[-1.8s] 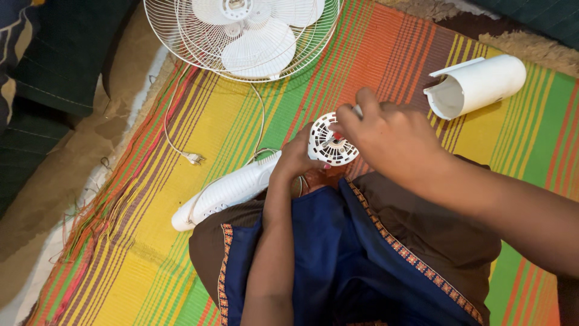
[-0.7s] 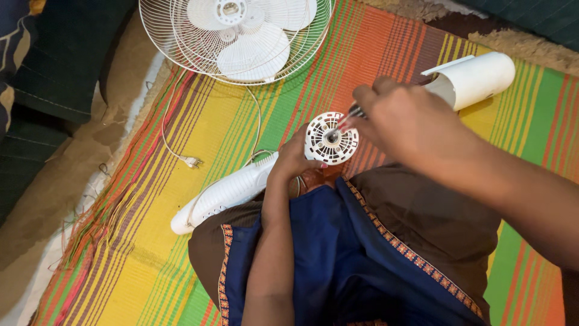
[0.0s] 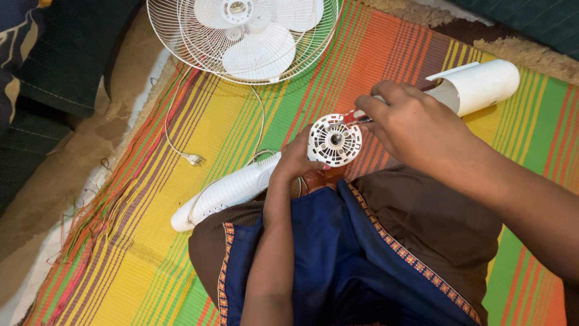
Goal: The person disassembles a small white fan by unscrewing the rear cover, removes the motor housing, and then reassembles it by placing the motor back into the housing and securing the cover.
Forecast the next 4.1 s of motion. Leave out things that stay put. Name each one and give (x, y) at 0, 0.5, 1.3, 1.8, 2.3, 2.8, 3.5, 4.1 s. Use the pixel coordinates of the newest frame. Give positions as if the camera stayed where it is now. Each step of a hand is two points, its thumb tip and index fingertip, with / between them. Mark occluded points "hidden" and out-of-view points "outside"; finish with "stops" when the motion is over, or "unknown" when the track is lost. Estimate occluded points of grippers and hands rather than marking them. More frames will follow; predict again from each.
right hand: (373, 125)/(360, 101) (371, 130)/(359, 103) (371, 128)/(359, 104) (370, 127)/(359, 104) (371, 129)/(359, 103) (345, 128)/(362, 109) (366, 121)/(371, 93) (362, 125)/(365, 95)

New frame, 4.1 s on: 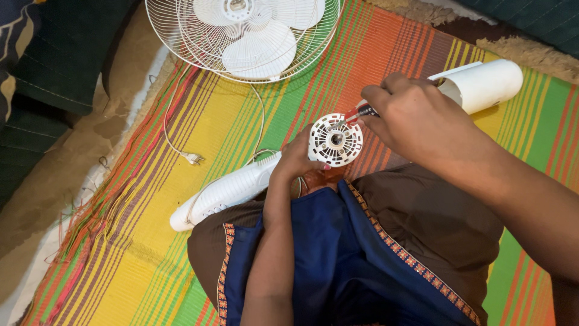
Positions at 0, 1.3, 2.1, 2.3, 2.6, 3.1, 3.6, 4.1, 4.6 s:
red and white handled screwdriver: (362, 111) (364, 108) (363, 109) (361, 110) (349, 115) (341, 119) (346, 108) stops
right hand: (364, 125)/(368, 95) (366, 119)/(379, 92) (364, 119)/(374, 93) (361, 124)/(372, 101) (344, 123)/(364, 110) (345, 126)/(350, 90) (337, 115)/(368, 100) (348, 116)/(357, 91) (353, 115)/(341, 95)

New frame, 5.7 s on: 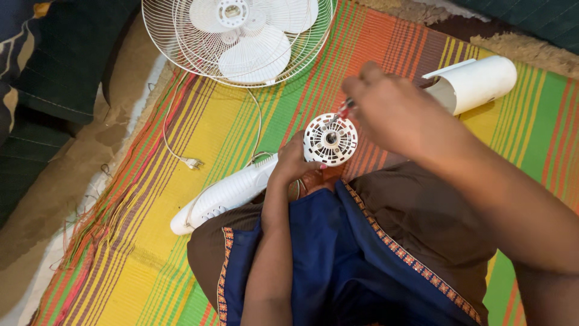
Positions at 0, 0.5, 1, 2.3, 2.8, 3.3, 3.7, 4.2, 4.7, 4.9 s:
red and white handled screwdriver: (346, 109) (370, 121) (369, 119) (366, 122) (369, 120) (349, 129) (359, 127) (368, 126) (353, 124) (353, 117)
right hand: (355, 109)/(351, 89) (384, 132)/(378, 103) (380, 130)/(378, 103) (367, 120)/(394, 115) (371, 121)/(391, 109) (342, 112)/(372, 98) (350, 110)/(379, 100) (373, 141)/(373, 105) (354, 103)/(385, 106) (353, 106)/(366, 85)

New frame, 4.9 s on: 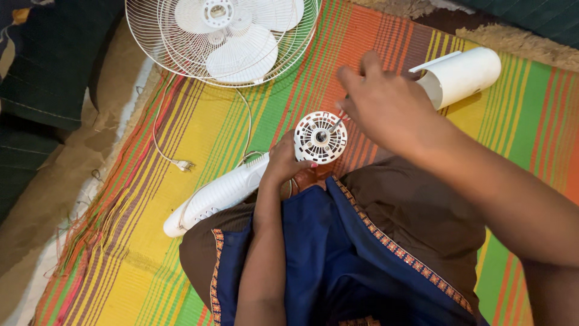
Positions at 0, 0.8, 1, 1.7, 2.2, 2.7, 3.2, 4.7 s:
fan motor with white vented plate and stand: (321, 139) (319, 140) (319, 138) (314, 143) (308, 138) (331, 65) (332, 47) (259, 62)
red and white handled screwdriver: (342, 116) (411, 71) (398, 82) (387, 87) (414, 48) stops
white cylindrical motor cover: (457, 77) (457, 77) (457, 77) (457, 77) (457, 77) (457, 77) (457, 77) (435, 99)
left hand: (315, 166)/(298, 130) (315, 167)/(294, 127) (315, 165)/(292, 126) (293, 164)/(286, 139) (291, 158)/(282, 135) (316, 95)/(289, 66) (308, 108)/(231, 41) (235, 77)/outside
right hand: (341, 105)/(354, 83) (428, 69)/(438, 67) (415, 87)/(414, 87) (362, 125)/(370, 107) (334, 163)/(337, 129) (375, 98)/(396, 39) (380, 82)/(402, 6) (474, 73)/(490, 89)

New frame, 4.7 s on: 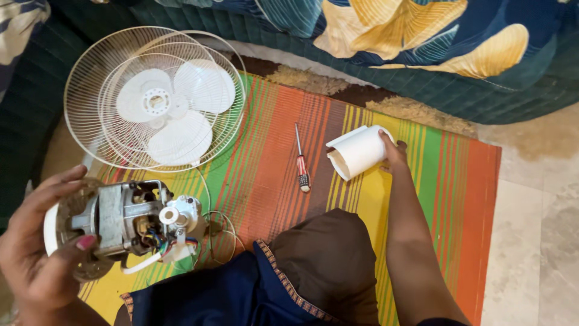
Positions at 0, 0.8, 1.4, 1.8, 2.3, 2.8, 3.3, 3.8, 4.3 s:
fan motor with white vented plate and stand: (113, 220) (125, 221) (123, 233) (115, 233) (117, 232) (117, 237) (115, 228) stops
white cylindrical motor cover: (359, 151) (305, 191) (255, 192) (259, 193) (241, 195) (226, 200) (268, 184) (257, 183) (255, 191)
left hand: (87, 241)/(75, 186) (98, 235)/(84, 191) (100, 246)/(81, 202) (88, 249)/(71, 205) (90, 245)/(69, 203) (97, 242)/(78, 200) (81, 232)/(70, 193) (87, 237)/(74, 197) (84, 240)/(73, 199)
right hand: (379, 133)/(400, 141) (345, 167)/(315, 164) (306, 183)/(278, 187) (300, 227)/(291, 191) (300, 205)/(290, 163) (284, 195)/(280, 146) (327, 182)/(315, 152) (311, 179)/(291, 167) (315, 190)/(301, 161)

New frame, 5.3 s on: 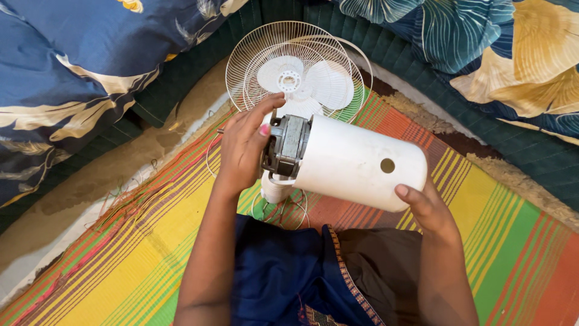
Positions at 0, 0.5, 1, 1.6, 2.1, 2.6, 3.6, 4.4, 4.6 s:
fan motor with white vented plate and stand: (287, 147) (280, 158) (279, 155) (275, 155) (274, 153) stops
white cylindrical motor cover: (360, 163) (347, 168) (342, 165) (341, 166) (339, 163) (334, 165) (338, 170) stops
left hand: (265, 129)/(280, 103) (284, 146)/(298, 115) (281, 145)/(293, 116) (277, 147)/(289, 118) (277, 147)/(286, 120) (271, 146)/(283, 119) (276, 152)/(288, 124) (272, 140)/(289, 123) (274, 145)/(288, 124)
right hand: (400, 188)/(401, 150) (384, 196)/(403, 139) (387, 182)/(393, 137) (358, 212)/(392, 149) (364, 199)/(388, 134) (349, 209)/(385, 140) (351, 216)/(394, 152) (350, 214)/(389, 150) (358, 216)/(388, 149)

